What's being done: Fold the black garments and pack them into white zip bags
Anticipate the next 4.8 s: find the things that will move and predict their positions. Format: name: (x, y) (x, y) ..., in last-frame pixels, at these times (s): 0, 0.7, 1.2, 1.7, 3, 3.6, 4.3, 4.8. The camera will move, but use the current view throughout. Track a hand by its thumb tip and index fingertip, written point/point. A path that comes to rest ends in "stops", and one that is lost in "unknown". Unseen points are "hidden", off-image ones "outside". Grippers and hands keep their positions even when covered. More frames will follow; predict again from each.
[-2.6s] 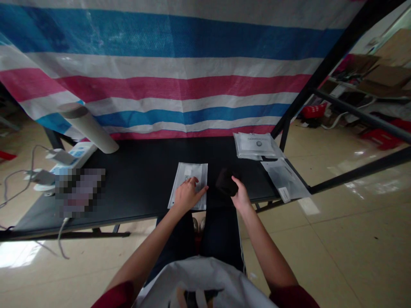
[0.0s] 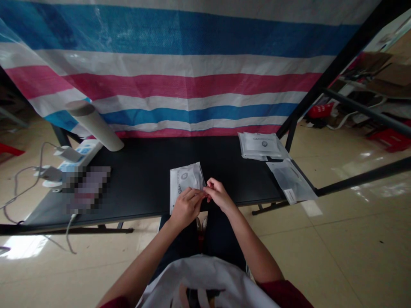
white zip bag with printed logo: (187, 184) (210, 198) (262, 184) stops
translucent white zip bag with label: (290, 181) (290, 181) (290, 181) (294, 180) (180, 189) (183, 189) (189, 193) (186, 184)
left hand: (202, 198)/(206, 198) (223, 225)/(229, 226) (179, 195)/(180, 189) (166, 195)/(165, 189) (194, 177)/(195, 172) (197, 168)/(193, 164) (201, 164)/(201, 167) (195, 158)/(194, 162)
right hand: (202, 188)/(210, 188) (219, 170)/(221, 168) (273, 158)/(275, 154) (287, 184)/(307, 174) (184, 195)/(195, 175) (184, 196)/(195, 180) (203, 167)/(203, 172) (200, 195)/(199, 203)

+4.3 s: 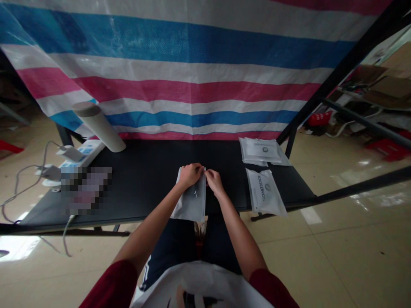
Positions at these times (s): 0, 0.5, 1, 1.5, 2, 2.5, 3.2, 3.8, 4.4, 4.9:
white zip bag with printed logo: (265, 191) (265, 191) (270, 188) (281, 183) stops
translucent white zip bag with label: (191, 196) (188, 187) (192, 186) (192, 186) (191, 188) (192, 189) (195, 190) (203, 205) stops
black garment: hidden hidden hidden hidden (212, 184) (213, 184) (214, 178) (200, 181) (199, 179) (199, 176)
left hand: (203, 168)/(202, 170) (196, 161)/(195, 165) (198, 166)/(195, 161) (196, 182)/(188, 166) (199, 183)/(187, 169) (200, 185)/(194, 170) (197, 181)/(194, 170) (182, 185)/(176, 172) (177, 181)/(164, 168) (179, 182)/(181, 167)
right hand: (204, 171)/(204, 176) (200, 199)/(199, 207) (245, 183)/(248, 176) (217, 177)/(214, 178) (204, 177)/(204, 174) (205, 178)/(205, 173) (220, 173)/(220, 169) (220, 178)/(222, 178) (220, 179)/(221, 172) (223, 181)/(219, 171)

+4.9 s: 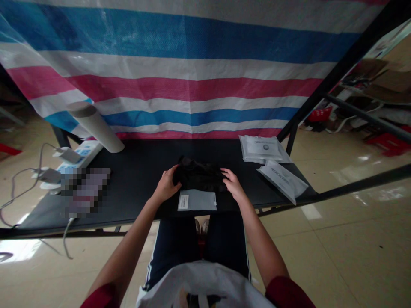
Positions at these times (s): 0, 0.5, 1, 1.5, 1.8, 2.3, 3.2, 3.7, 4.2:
black garment: (200, 175) (200, 183) (188, 184) (190, 179) stops
left hand: (179, 182)/(181, 167) (194, 181)/(187, 172) (134, 173)/(124, 167) (185, 193)/(176, 175) (184, 191)/(177, 174) (162, 179)/(158, 172) (152, 184)/(146, 178) (152, 182)/(146, 180) (160, 179)/(156, 179)
right hand: (223, 180)/(220, 170) (232, 172)/(225, 171) (223, 175)/(220, 172) (211, 191)/(215, 175) (211, 189)/(214, 175) (225, 184)/(224, 178) (224, 186)/(221, 183) stops

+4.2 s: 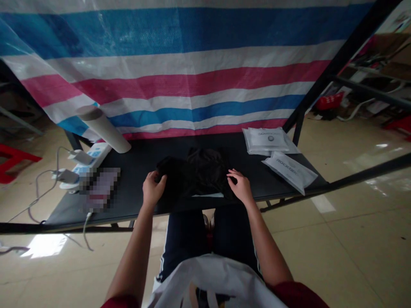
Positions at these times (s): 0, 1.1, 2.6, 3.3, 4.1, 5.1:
black garment: (195, 174) (204, 179) (204, 175) (204, 175) (205, 180) (204, 180)
left hand: (166, 175)/(163, 175) (186, 208)/(191, 196) (188, 177)/(186, 176) (186, 180)/(178, 160) (183, 180)/(186, 180) (188, 184)/(184, 174)
right hand: (229, 178)/(225, 176) (233, 199)/(222, 192) (224, 173)/(223, 166) (224, 173)/(226, 175) (230, 177)/(229, 180) (226, 176)/(226, 169)

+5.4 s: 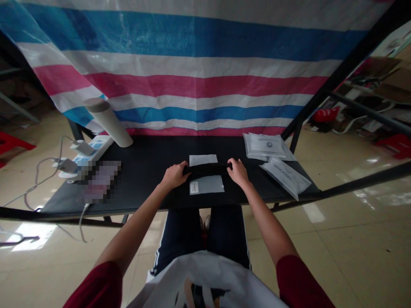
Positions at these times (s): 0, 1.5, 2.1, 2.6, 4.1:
black garment: (207, 169) (206, 181) (205, 174) (204, 173) (227, 179)
left hand: (190, 172)/(188, 168) (201, 205)/(206, 196) (202, 182)/(197, 177) (199, 184)/(196, 179) (212, 182)/(210, 179)
right hand: (229, 167)/(226, 164) (212, 204)/(208, 195) (207, 190)/(207, 182) (206, 190)/(203, 182) (231, 178)/(229, 176)

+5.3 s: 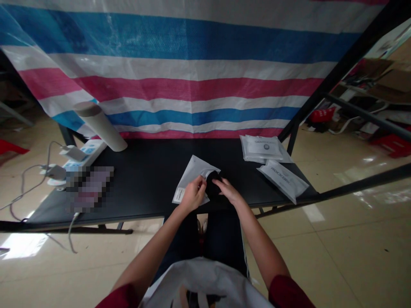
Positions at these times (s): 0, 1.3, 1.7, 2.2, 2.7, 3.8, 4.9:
translucent white zip bag with label: (195, 178) (193, 190) (193, 190) (195, 183) (195, 177) (199, 181) (195, 194)
black garment: (213, 185) (212, 186) (210, 187) hidden hidden (202, 181) (198, 192)
left hand: (207, 184)/(206, 189) (208, 186)/(207, 191) (208, 187)/(207, 190) (211, 188)/(214, 188) (211, 194)/(212, 186) (207, 205)/(205, 180) (211, 218)/(212, 219)
right hand: (212, 180)/(211, 179) (204, 179)/(204, 175) (201, 185)/(203, 185) (202, 180)/(201, 176) (202, 180)/(202, 177) (213, 181)/(215, 182) (211, 170)/(216, 173)

